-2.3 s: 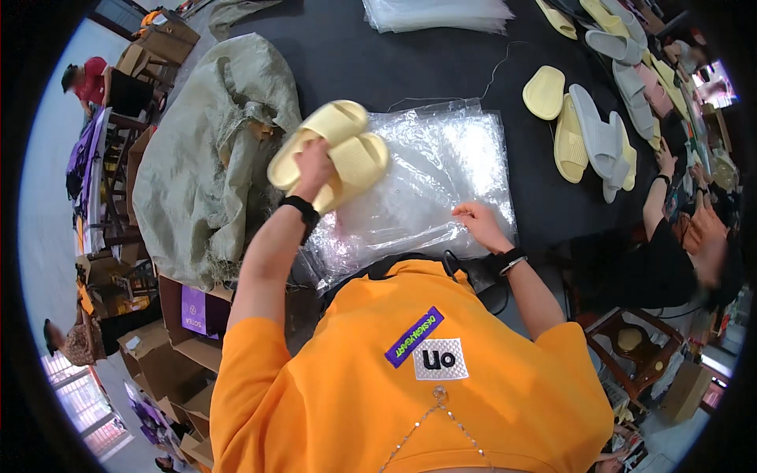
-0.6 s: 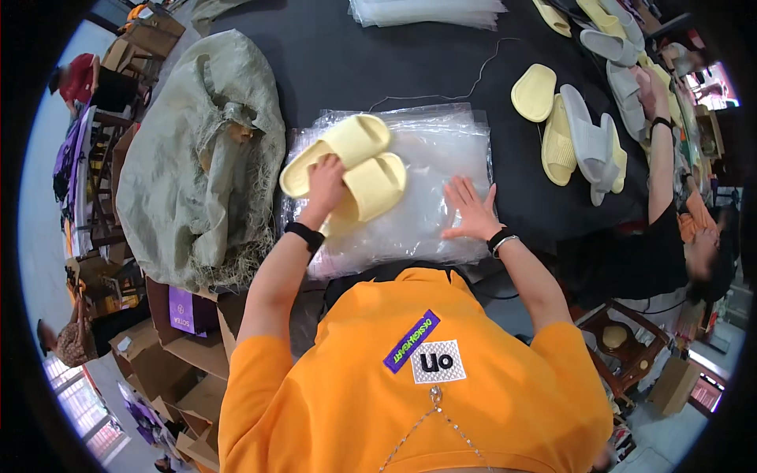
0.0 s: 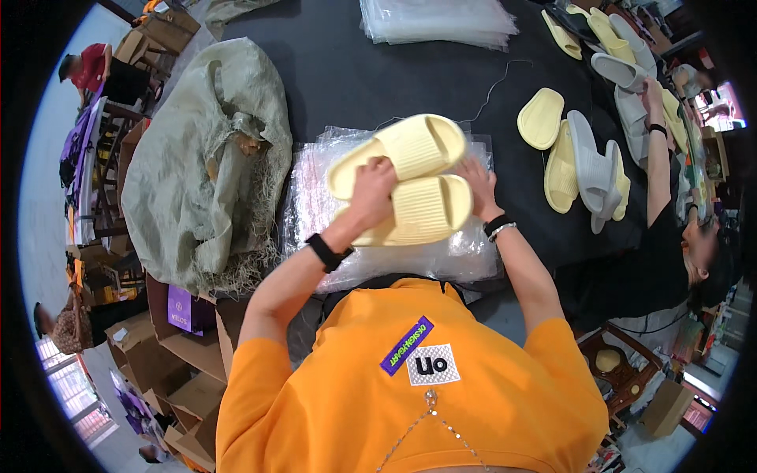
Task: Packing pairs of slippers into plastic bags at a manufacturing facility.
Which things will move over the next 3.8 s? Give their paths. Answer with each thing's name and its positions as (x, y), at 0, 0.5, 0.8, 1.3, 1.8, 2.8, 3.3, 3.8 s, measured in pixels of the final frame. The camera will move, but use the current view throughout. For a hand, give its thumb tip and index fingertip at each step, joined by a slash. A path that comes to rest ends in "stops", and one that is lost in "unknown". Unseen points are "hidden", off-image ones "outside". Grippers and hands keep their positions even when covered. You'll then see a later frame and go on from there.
pair of yellow slippers: (400, 181) (410, 189) (424, 188) (577, 120) (598, 117) stops
gray-green woven sack: (207, 166) (207, 166) (207, 166) (207, 166) (207, 166) (218, 182) stops
left hand: (396, 191)/(402, 170) (398, 193)/(411, 179) (417, 197)/(431, 182) (381, 207)/(386, 190) (377, 229)/(384, 208) (197, 223)/(188, 211) (137, 201)/(141, 201) (195, 213)/(196, 211)
right hand: (454, 187)/(453, 162) (456, 206)/(452, 177) (461, 197)/(467, 172) (599, 161)/(611, 161) (443, 204)/(450, 175) (406, 250)/(403, 214) (419, 253)/(417, 213) (417, 254)/(415, 214)

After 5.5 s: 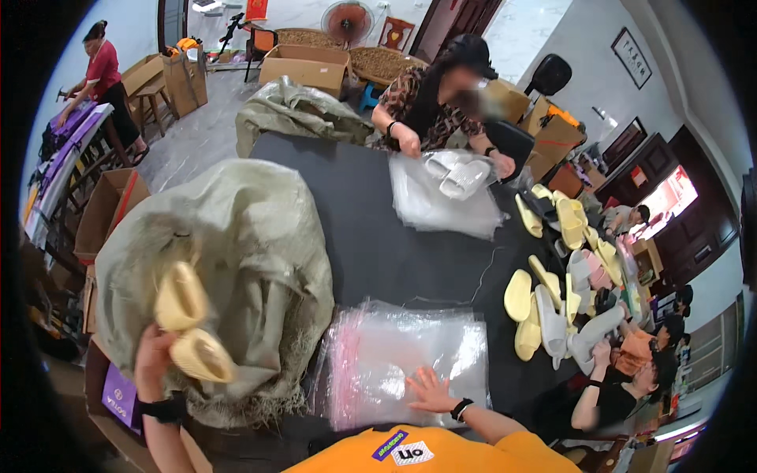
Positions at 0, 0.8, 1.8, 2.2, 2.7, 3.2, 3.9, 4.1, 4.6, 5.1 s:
pair of yellow slippers: (192, 324) (366, 372) (373, 372) (371, 368) (376, 369) (375, 366) (344, 371) (318, 382) (389, 347) (366, 323)
clear plastic bag: (189, 322) (354, 368) (355, 379) (360, 374) (365, 375) (367, 370) (391, 367) (401, 370) (413, 383) (412, 373)
left hand: (176, 331)/(177, 314) (295, 374)/(283, 364) (267, 402)/(256, 387) (316, 398)/(308, 399) (323, 407)/(331, 394) (376, 378)/(384, 359) (339, 379)/(344, 367) (300, 383)/(302, 373) (376, 374)/(373, 361) (377, 327)/(377, 321)
right hand: (409, 407)/(409, 380) (416, 381)/(417, 362) (430, 358)/(429, 358) (431, 368)/(430, 370) (432, 367)/(428, 362) (428, 373)/(426, 364) (450, 376)/(449, 379) (460, 374)/(458, 376) (462, 388)/(461, 386) (450, 399)/(451, 385)

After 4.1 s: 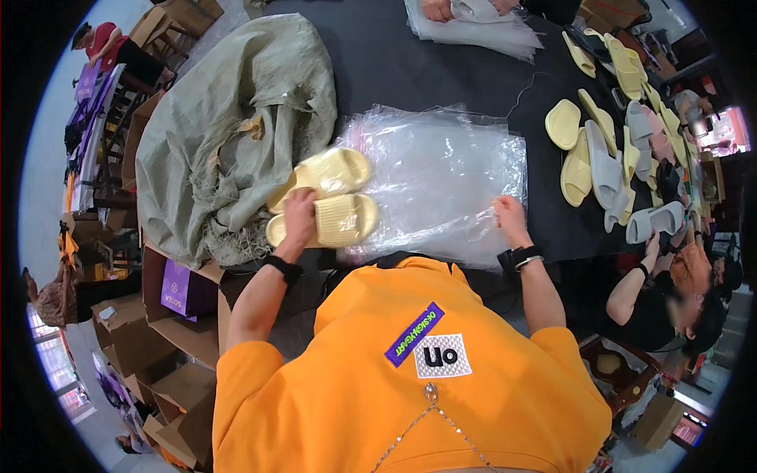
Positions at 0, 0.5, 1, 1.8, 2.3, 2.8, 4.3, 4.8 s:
pair of yellow slippers: (324, 199) (370, 131) (379, 135) (319, 184) (452, 178) (436, 151) (627, 149) (627, 149)
clear plastic bag: (420, 187) (432, 203) (428, 192) (423, 185) stops
left hand: (312, 207)/(313, 195) (348, 155)/(341, 138) (389, 136)/(390, 131) (308, 191)/(305, 183) (465, 181)/(468, 173) (442, 156)/(446, 149) (394, 206)/(387, 182) (371, 199)/(342, 179)
right hand: (493, 202)/(491, 205) (495, 220)/(495, 218) (481, 233)/(484, 216) (491, 231)/(493, 204) (495, 250)/(496, 230) (508, 220)/(515, 199) (505, 197)/(517, 175) (492, 201)/(512, 179)

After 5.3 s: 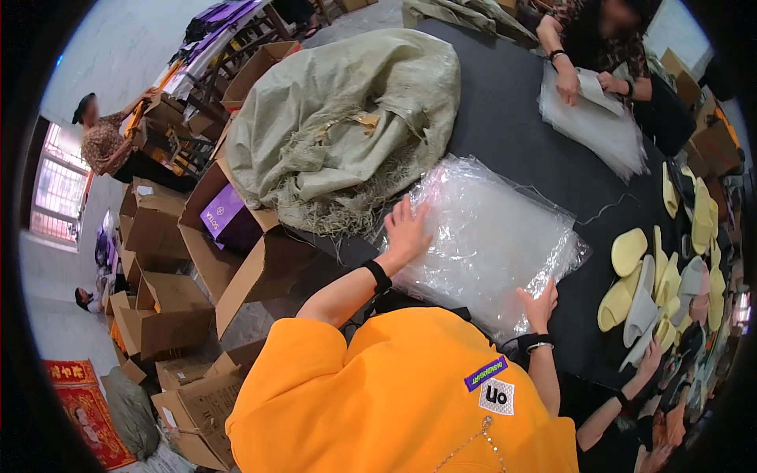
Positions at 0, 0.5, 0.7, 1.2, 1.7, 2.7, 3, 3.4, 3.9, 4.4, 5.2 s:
pair of yellow slippers: hidden hidden hidden hidden hidden hidden hidden hidden (311, 67) (365, 130) (405, 150)
pair of yellow slippers in a clear bag: hidden hidden hidden hidden hidden hidden hidden hidden (285, 102) (334, 189) (341, 166)
clear plastic bag: hidden hidden hidden hidden hidden hidden hidden hidden (304, 57) (356, 124) (402, 121)
gray-green woven sack: (343, 132) (343, 132) (343, 132) (346, 134) (345, 129) (351, 140) (355, 147) (352, 141) (351, 122) stops
left hand: (432, 241)/(429, 207) (433, 306)/(464, 277) (434, 303)/(464, 277) (323, 136)/(303, 115) (287, 110)/(293, 110) (309, 147)/(309, 148) (306, 139)/(300, 130) (307, 123)/(304, 116) (254, 49)/(262, 40) (298, 131)/(300, 120) (379, 64)/(404, 72)
right hand: (520, 293)/(554, 277) (518, 297)/(553, 277) (478, 314)/(497, 286) (478, 324)/(494, 294) (495, 299)/(503, 275) (466, 274)/(469, 256) (468, 275)/(473, 262) (468, 269)/(474, 257) (463, 276)/(466, 259) (465, 290)/(468, 273) (498, 266)/(497, 255)

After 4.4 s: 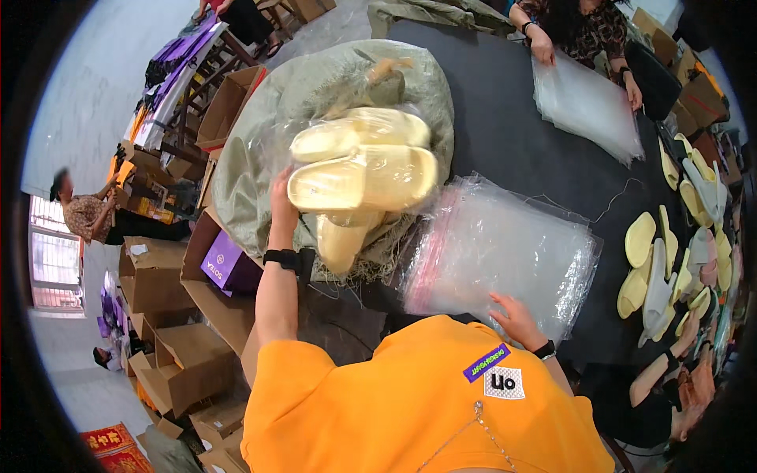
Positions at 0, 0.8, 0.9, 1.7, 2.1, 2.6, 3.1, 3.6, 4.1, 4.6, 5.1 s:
pair of yellow slippers: (362, 161) (425, 200) (441, 203) (517, 253) (517, 253) (511, 254) (490, 254) (388, 184) (566, 236) (510, 209) (480, 269)
pair of yellow slippers in a clear bag: (343, 234) (310, 195) stops
clear plastic bag: (352, 157) (405, 169) (421, 174) (486, 257) (489, 254) (487, 255) (487, 256) (489, 256) (489, 270) (483, 261) (487, 250)
left hand: (291, 176)/(290, 162) (397, 126)/(425, 128) (412, 134)/(444, 138) (399, 305)/(409, 299) (473, 263)/(497, 246) (502, 257)/(506, 247) (486, 261)/(491, 251) (373, 194)/(373, 179) (552, 235)/(553, 228) (510, 211)/(511, 203) (468, 277)/(472, 270)
right hand: (493, 313)/(494, 296) (525, 289)/(520, 276) (532, 286)/(525, 275) (554, 305)/(554, 302) (553, 304)/(552, 300) (551, 307)/(548, 307) (555, 306)/(549, 309) (554, 319)/(555, 318) (537, 325)/(540, 314) (535, 327)/(535, 320) (534, 329)/(541, 314)

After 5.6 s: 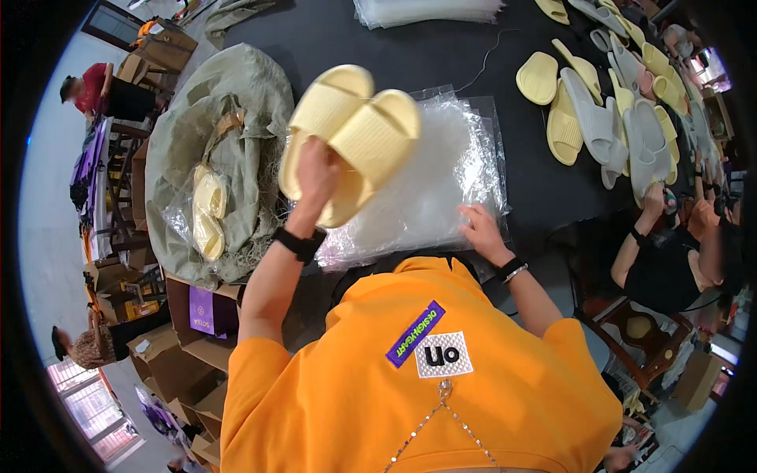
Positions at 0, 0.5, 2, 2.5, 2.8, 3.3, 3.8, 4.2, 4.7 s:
pair of yellow slippers: (348, 140) (403, 149) (555, 93) (569, 77) stops
pair of yellow slippers in a clear bag: (208, 213) (208, 213) (208, 213) (208, 213) (208, 213) (208, 213) (216, 193) (214, 193) (261, 171)
left hand: (330, 157)/(329, 145) (403, 154)/(399, 146) (374, 225)/(374, 205) (381, 222)/(384, 205) (360, 212)/(359, 197) (215, 234)/(192, 247) (223, 231)/(201, 235) (229, 217)/(214, 216) (275, 195)/(269, 179)
right hand: (464, 228)/(461, 208) (472, 233)/(467, 216) (573, 132)/(579, 131) (498, 146)/(504, 131) (442, 203)/(438, 180) (444, 212)/(436, 191) (428, 200)/(419, 182) (431, 191)/(426, 175) (427, 175)/(425, 165)

